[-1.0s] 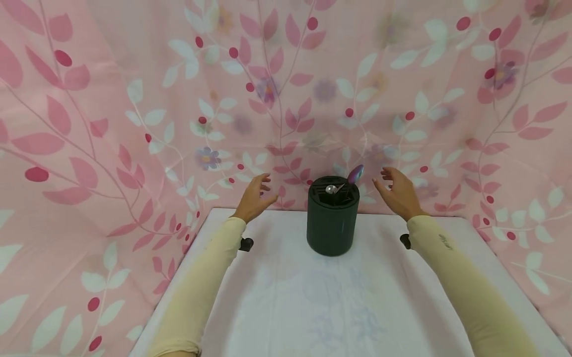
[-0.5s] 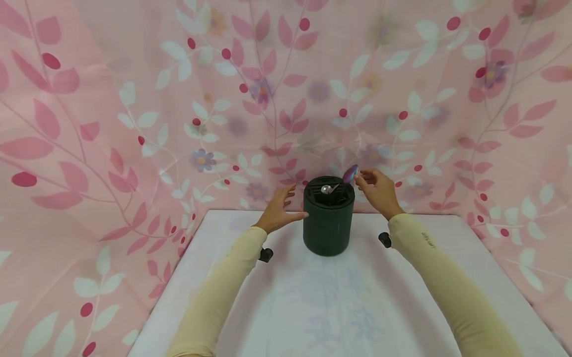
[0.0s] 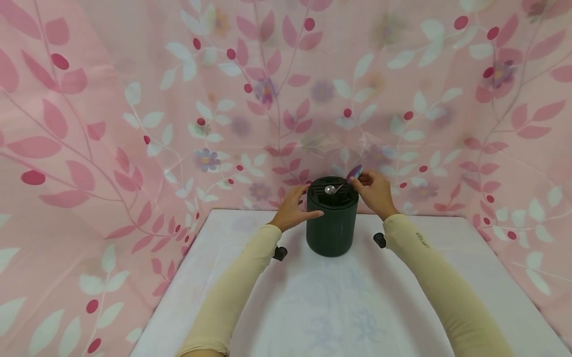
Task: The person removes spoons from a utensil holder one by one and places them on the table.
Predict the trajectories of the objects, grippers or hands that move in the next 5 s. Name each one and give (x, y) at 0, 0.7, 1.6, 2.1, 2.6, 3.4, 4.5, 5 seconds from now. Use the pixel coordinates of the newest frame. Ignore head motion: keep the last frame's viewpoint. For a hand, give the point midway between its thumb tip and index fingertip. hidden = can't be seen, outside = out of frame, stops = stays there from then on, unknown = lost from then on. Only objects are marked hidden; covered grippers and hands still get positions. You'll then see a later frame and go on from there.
iridescent purple spoon: (349, 180) (348, 180) (346, 181) (348, 171) (368, 154) (379, 199) (375, 247) (372, 257)
right hand: (352, 177) (353, 175) (354, 166) (360, 151) (384, 130) (388, 173) (380, 223) (378, 233)

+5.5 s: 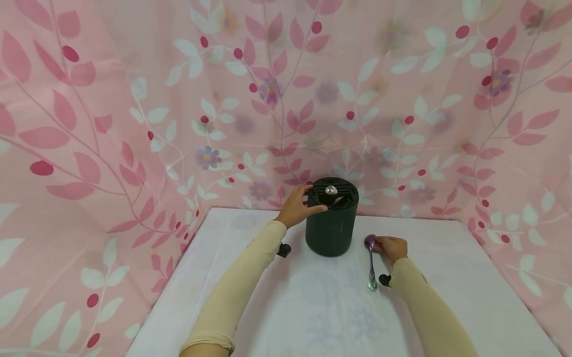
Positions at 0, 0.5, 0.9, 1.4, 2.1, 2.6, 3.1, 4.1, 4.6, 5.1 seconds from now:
right hand: (375, 240) (374, 241) (380, 243) (386, 240) (375, 184) (349, 179) (335, 184) (332, 189) (335, 184) (338, 174)

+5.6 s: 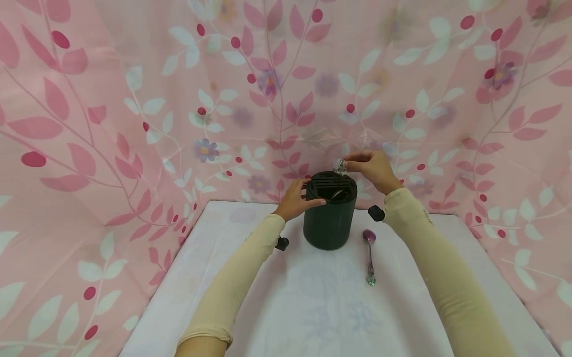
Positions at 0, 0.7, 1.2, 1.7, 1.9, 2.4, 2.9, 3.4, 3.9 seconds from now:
slim silver spoon: (340, 172) (353, 167) (373, 157) (381, 188) (382, 198) (386, 220) (386, 236) (386, 250) (384, 259)
right hand: (344, 161) (363, 145) (384, 136) (390, 157) (390, 165) (394, 190) (392, 207) (390, 221) (390, 232)

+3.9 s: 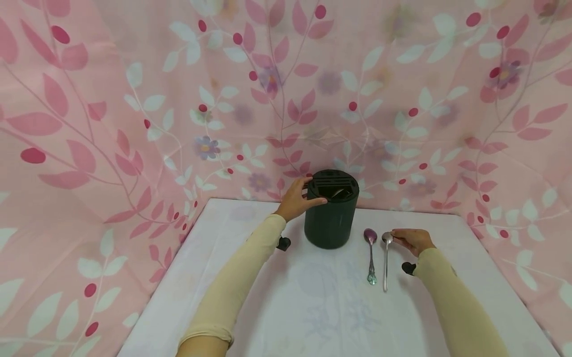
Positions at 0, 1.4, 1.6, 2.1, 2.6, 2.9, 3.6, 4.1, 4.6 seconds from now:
slim silver spoon: (386, 260) (386, 251) (384, 249) (377, 252) stops
right hand: (391, 232) (387, 231) (386, 230) (391, 233) (389, 218) (377, 197) (340, 191) (329, 190) (334, 188)

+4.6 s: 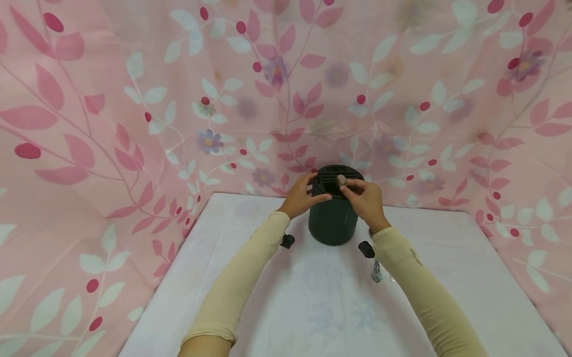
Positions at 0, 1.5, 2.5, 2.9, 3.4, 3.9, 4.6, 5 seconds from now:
black-handled spoon: (341, 182) (345, 181) (351, 175) (356, 167) (366, 154) (380, 163) (400, 180) (405, 189)
right hand: (341, 185) (350, 173) (361, 160) (368, 150) (385, 135) (398, 134) (412, 155) (416, 161)

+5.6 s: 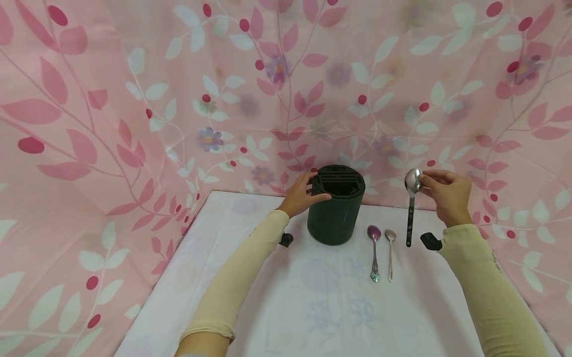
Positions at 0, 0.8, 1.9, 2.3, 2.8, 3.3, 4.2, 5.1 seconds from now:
black-handled spoon: (411, 205) (422, 225) (418, 246) (415, 253) (414, 256) (413, 260) (414, 264) (414, 264)
right hand: (420, 174) (430, 190) (422, 213) (418, 221) (416, 227) (413, 233) (418, 223) (387, 183)

